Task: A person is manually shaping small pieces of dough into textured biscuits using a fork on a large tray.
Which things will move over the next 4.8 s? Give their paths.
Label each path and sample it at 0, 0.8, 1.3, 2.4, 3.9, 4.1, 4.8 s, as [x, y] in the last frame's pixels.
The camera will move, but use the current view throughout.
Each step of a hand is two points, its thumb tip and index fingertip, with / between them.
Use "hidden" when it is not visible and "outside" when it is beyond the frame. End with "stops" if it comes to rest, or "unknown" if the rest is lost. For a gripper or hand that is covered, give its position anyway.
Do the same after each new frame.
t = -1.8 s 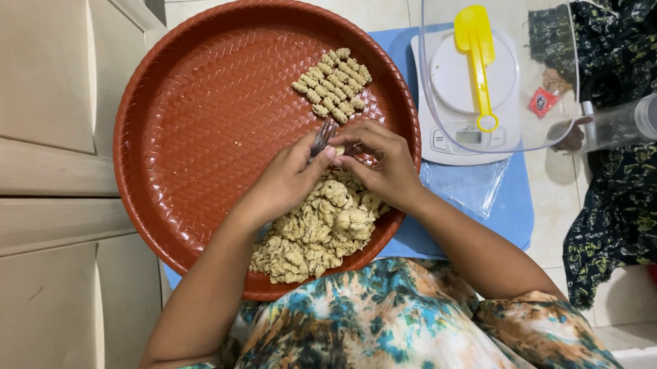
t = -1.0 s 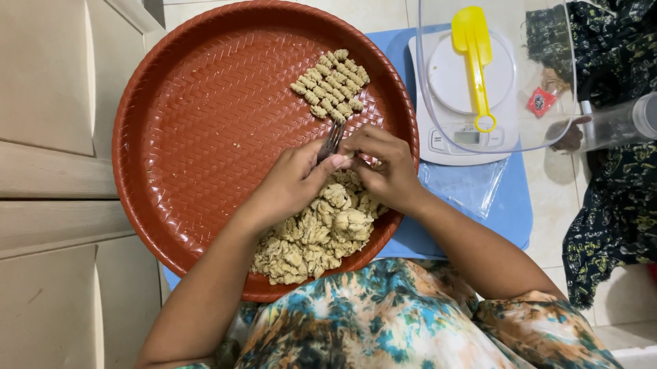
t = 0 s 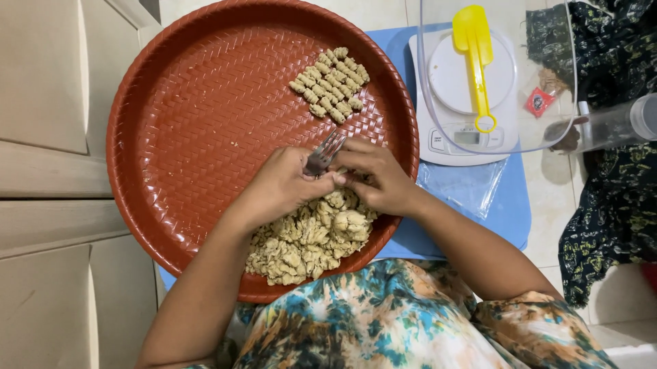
metal fork: [317, 163] [327, 185] [318, 163] [312, 147] [318, 155] [317, 156] [319, 150]
small piece of dough: [342, 176] [365, 142] [353, 134] [360, 129] [344, 152] [342, 148] [345, 139]
left hand: [332, 188]/[330, 186] [339, 209]/[324, 212] [329, 174]/[331, 185] [315, 158]/[330, 153] [315, 168]/[323, 176] [313, 167]/[323, 174] [319, 161]/[327, 165]
right hand: [334, 174]/[335, 175] [356, 139]/[356, 140] [352, 128]/[347, 116] [355, 121]/[351, 113] [330, 155]/[334, 142] [333, 152]/[333, 139] [341, 140]/[336, 119]

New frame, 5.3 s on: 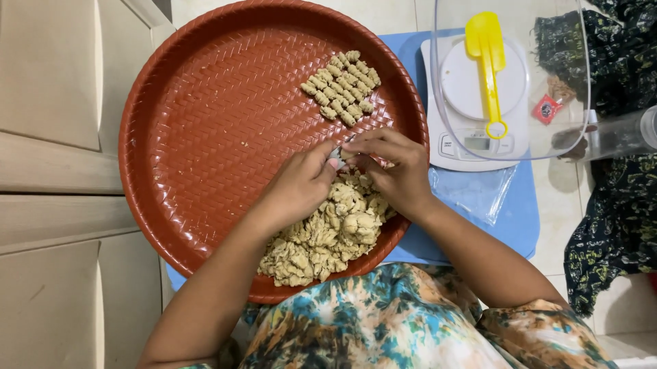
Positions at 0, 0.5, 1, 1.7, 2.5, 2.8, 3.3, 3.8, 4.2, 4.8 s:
metal fork: [335, 157] [341, 148] [341, 165] [346, 164] [337, 172] [342, 167] [343, 160] [348, 167] [335, 165] [338, 157]
small piece of dough: [347, 154] [351, 153] [358, 155] [357, 152] [351, 160] [357, 154] [357, 144] [353, 148] [351, 151] [364, 141]
left hand: [335, 166]/[347, 163] [346, 162]/[350, 164] [351, 170]/[350, 166] [347, 164]/[354, 169] [355, 174]/[341, 185] [354, 171]/[352, 177] [344, 163]/[345, 179] [344, 152]/[350, 176] [352, 171]/[347, 181] [350, 168]/[345, 172]
right hand: [346, 156]/[343, 149] [350, 153]/[347, 144] [347, 162]/[353, 143] [364, 131]/[356, 143] [357, 142]/[356, 144] [365, 134]/[362, 138] [346, 153]/[345, 127] [361, 137]/[351, 123] [359, 138]/[355, 135] [351, 147]/[355, 130]

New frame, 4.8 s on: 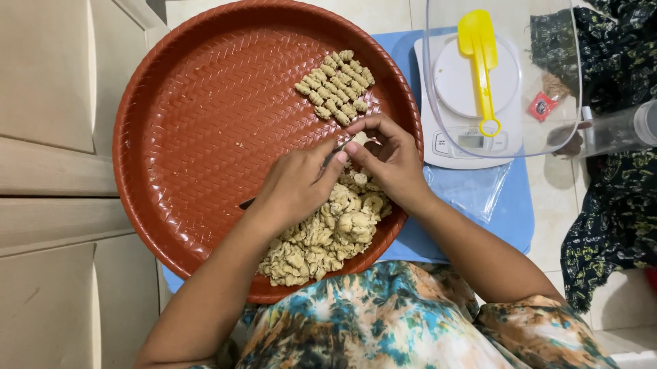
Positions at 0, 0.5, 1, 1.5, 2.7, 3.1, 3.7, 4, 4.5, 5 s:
left hand: [343, 167]/[340, 171] [337, 172]/[333, 173] [346, 167]/[343, 170] [338, 168]/[349, 169] [339, 170]/[355, 165] [337, 172]/[353, 165] [335, 174]/[350, 165] stops
right hand: [344, 146]/[349, 129] [344, 147]/[347, 134] [351, 137]/[353, 121] [365, 130]/[376, 116] [346, 146]/[344, 142] [341, 150]/[344, 143] [342, 148]/[344, 143] [348, 145]/[344, 141] [341, 151]/[345, 142] [351, 143]/[350, 139]

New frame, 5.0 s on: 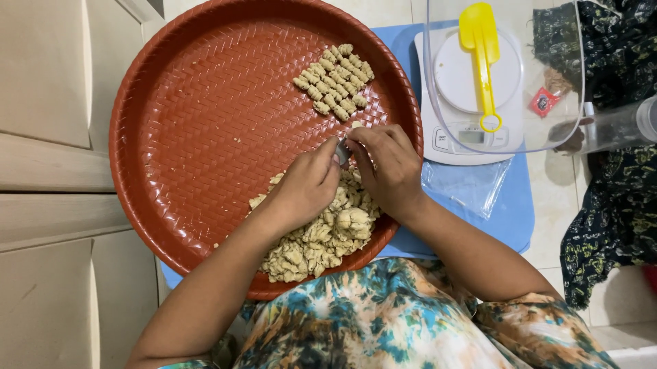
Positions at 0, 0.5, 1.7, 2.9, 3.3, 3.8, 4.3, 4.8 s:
left hand: [332, 172]/[347, 162] [333, 172]/[347, 164] [336, 174]/[349, 150] [334, 165]/[348, 148] [330, 168]/[344, 155] [335, 170]/[350, 158] [337, 177]/[351, 164] [330, 178]/[345, 163]
right hand: [350, 138]/[349, 135] [345, 140]/[347, 137] [356, 131]/[354, 126] [346, 140]/[345, 134] [352, 133]/[349, 126] [353, 132]/[347, 115] stops

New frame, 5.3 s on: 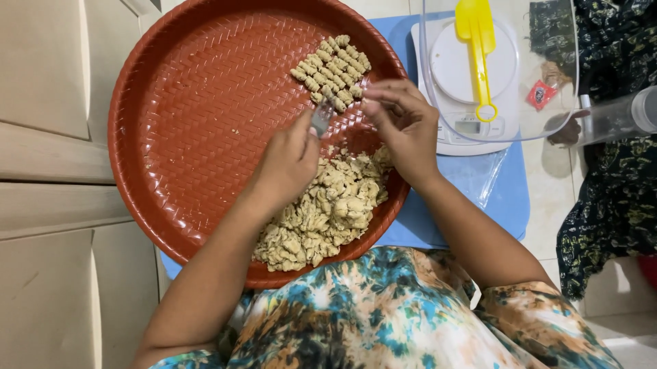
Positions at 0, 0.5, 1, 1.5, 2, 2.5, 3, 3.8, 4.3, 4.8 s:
metal fork: [320, 122] [299, 110] [298, 109] [295, 107] [301, 109] [317, 122] [324, 136] [328, 135] [319, 133] [313, 128]
small piece of dough: hidden hidden hidden hidden [375, 157] [362, 142] [350, 137] [339, 145] [336, 145] [342, 146]
left hand: [314, 146]/[324, 127] [293, 127]/[307, 129] [292, 128]/[292, 100] [297, 128]/[303, 113] [303, 130]/[309, 125] [323, 140]/[326, 139] [348, 158]/[337, 144] [337, 166]/[337, 156] [338, 159]/[335, 150] [340, 140]/[334, 142]
right hand: [362, 104]/[363, 92] [366, 67]/[366, 62] [368, 81]/[365, 84] [341, 147]/[337, 139] [402, 168]/[381, 152] [359, 148]/[352, 133] [350, 139]/[350, 136] [345, 149]/[338, 147] [335, 139]/[330, 132] [331, 161]/[327, 136]

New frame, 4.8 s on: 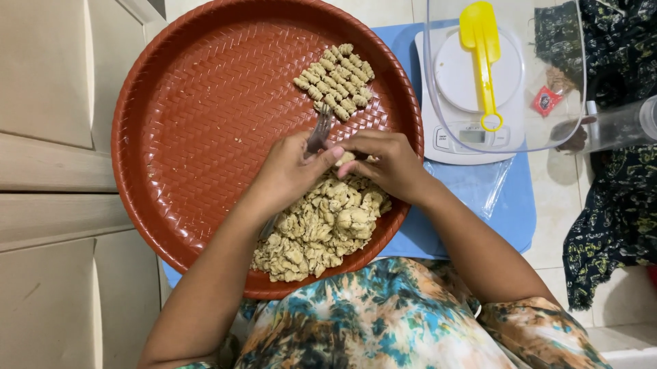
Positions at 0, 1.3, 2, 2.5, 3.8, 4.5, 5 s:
metal fork: [316, 139] [318, 142] [337, 161] [331, 166] [317, 143] stops
small piece of dough: [345, 158] [336, 153] [361, 174] [387, 156] [350, 150] [355, 147] [362, 135]
left hand: [343, 152]/[337, 153] [340, 161]/[334, 173] [361, 177]/[344, 194] [351, 194]/[336, 200] [345, 155]/[339, 163] [345, 164]/[341, 161] [340, 154]/[343, 153]
right hand: [333, 173]/[330, 147] [334, 167]/[338, 159] [350, 180]/[374, 193] [391, 154]/[388, 168] [345, 154]/[344, 139] [346, 148]/[341, 130] [356, 135]/[348, 122]

